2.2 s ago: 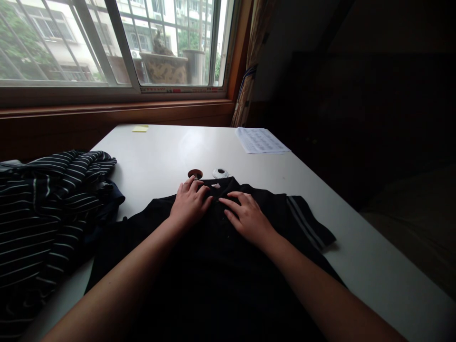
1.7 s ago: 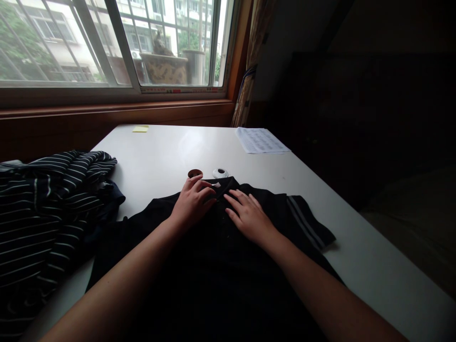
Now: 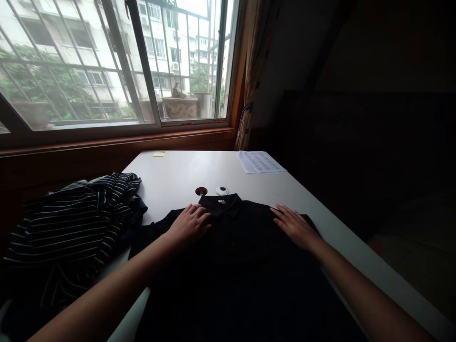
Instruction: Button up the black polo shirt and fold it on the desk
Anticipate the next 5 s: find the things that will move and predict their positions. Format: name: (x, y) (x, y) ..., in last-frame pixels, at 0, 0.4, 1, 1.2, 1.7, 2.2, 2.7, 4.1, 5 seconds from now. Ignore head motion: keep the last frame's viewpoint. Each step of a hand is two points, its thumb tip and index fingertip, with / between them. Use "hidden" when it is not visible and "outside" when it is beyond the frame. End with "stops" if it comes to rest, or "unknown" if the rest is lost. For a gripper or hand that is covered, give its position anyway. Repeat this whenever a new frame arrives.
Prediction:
black polo shirt: (228, 268) (230, 271) (229, 263) (228, 257) (230, 256) (233, 264) (233, 265) (221, 239) (219, 235)
left hand: (210, 227)/(211, 216) (192, 238)/(193, 220) (212, 216)/(210, 206) (211, 211)/(209, 200) (204, 210)/(205, 197) (173, 219)/(177, 206) (194, 225)/(198, 212) (197, 192)/(196, 185) (197, 190)/(194, 183)
right hand: (276, 222)/(272, 210) (288, 231)/(285, 217) (242, 216)/(240, 208) (240, 209)/(241, 200) (256, 210)/(252, 199) (293, 218)/(290, 209) (294, 214)/(300, 218) (232, 189)/(233, 183) (236, 189)/(238, 182)

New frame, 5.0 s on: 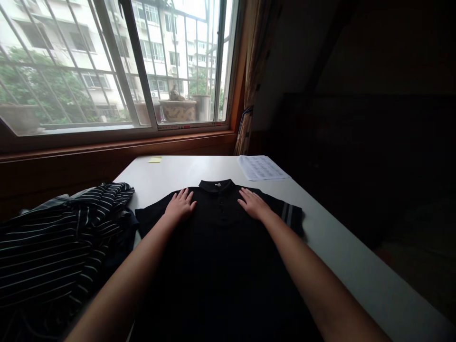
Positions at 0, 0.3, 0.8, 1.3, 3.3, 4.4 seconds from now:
black polo shirt: (221, 253) (226, 258) (228, 270) (230, 280) hidden (229, 266)
left hand: (196, 202)/(193, 193) (219, 225)/(216, 211) (194, 250)/(196, 229) (182, 302)/(190, 272) (195, 277)/(204, 255) (215, 261)/(215, 237)
right hand: (239, 200)/(240, 191) (230, 214)/(230, 203) (267, 239)/(264, 222) (294, 283)/(285, 254) unknown

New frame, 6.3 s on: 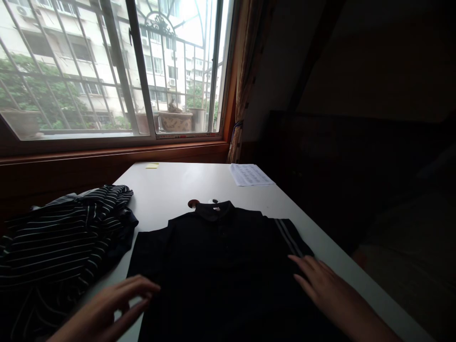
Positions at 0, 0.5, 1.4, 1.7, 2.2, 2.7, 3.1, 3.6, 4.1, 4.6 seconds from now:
left hand: (145, 295)/(157, 281) (152, 236)/(157, 221) (176, 233)/(184, 212) (197, 275)/(211, 255) (153, 296)/(165, 269) (147, 293)/(168, 284) (148, 295)/(171, 283) (158, 310)/(179, 295) (162, 309)/(180, 299) (161, 304)/(181, 287)
right hand: (296, 277)/(287, 259) (197, 265)/(192, 247) (180, 286)/(170, 271) (194, 265)/(190, 260) (199, 250)/(200, 230) (210, 259)/(201, 240) (194, 237)/(189, 229) (183, 234)/(179, 222) (177, 219)/(176, 210) (182, 215)/(178, 210)

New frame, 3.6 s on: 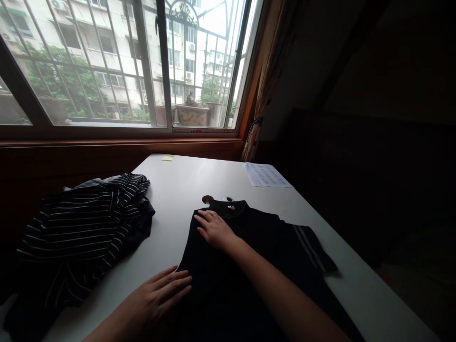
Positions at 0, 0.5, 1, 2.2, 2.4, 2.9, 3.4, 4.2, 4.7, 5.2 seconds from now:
left hand: (175, 302)/(196, 291) (180, 302)/(198, 295) (179, 297)/(198, 283) (180, 314)/(201, 301) (183, 308)/(202, 296) (167, 296)/(189, 281) (167, 287)/(183, 282) (176, 308)/(200, 290) (175, 313)/(200, 301) (179, 315)/(204, 301)
right hand: (198, 229)/(194, 216) (193, 214)/(192, 205) (198, 210)/(194, 204) (198, 219)/(194, 206) (206, 222)/(201, 211) (221, 255)/(217, 236) (227, 255)/(220, 235) (190, 238)/(192, 219) (198, 223)/(199, 207) (212, 256)/(207, 234)

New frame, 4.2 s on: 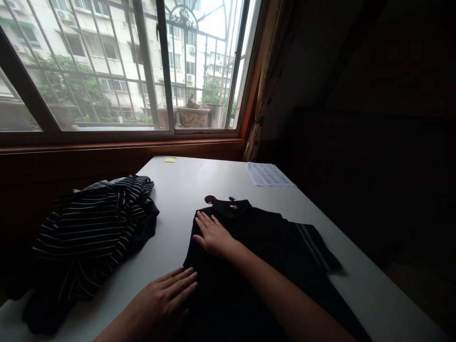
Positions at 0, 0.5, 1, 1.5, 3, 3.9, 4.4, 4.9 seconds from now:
left hand: (181, 303)/(204, 286) (180, 308)/(204, 296) (184, 310)/(208, 296) (188, 303)/(206, 284) (204, 271)/(213, 257) (216, 217)/(215, 209) (215, 217)/(215, 209) (249, 234)/(255, 228)
right hand: (194, 237)/(195, 219) (201, 222)/(202, 206) (216, 254)/(210, 233) (225, 278)/(217, 250) outside/(235, 325) outside/(235, 324) (309, 245)/(305, 238) (311, 229)/(314, 236)

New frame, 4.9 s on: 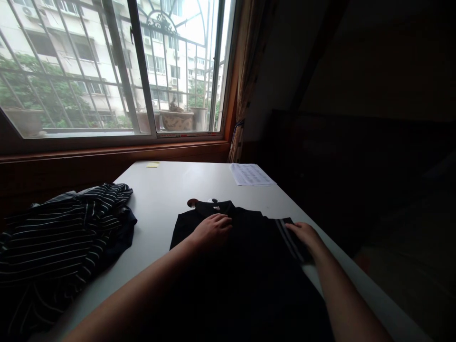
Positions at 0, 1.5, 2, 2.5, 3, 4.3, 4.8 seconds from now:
left hand: (227, 235)/(233, 228) (261, 229)/(261, 218) (260, 226)/(260, 215) (254, 224)/(257, 217) (247, 227)/(248, 212) (252, 206)/(252, 200) (261, 213)/(261, 208)
right hand: (285, 223)/(289, 229) (305, 219)/(305, 220) (278, 215)/(280, 218) (270, 229)/(271, 232) (296, 272)/(290, 267) (291, 270)/(288, 266) (298, 273)/(295, 268)

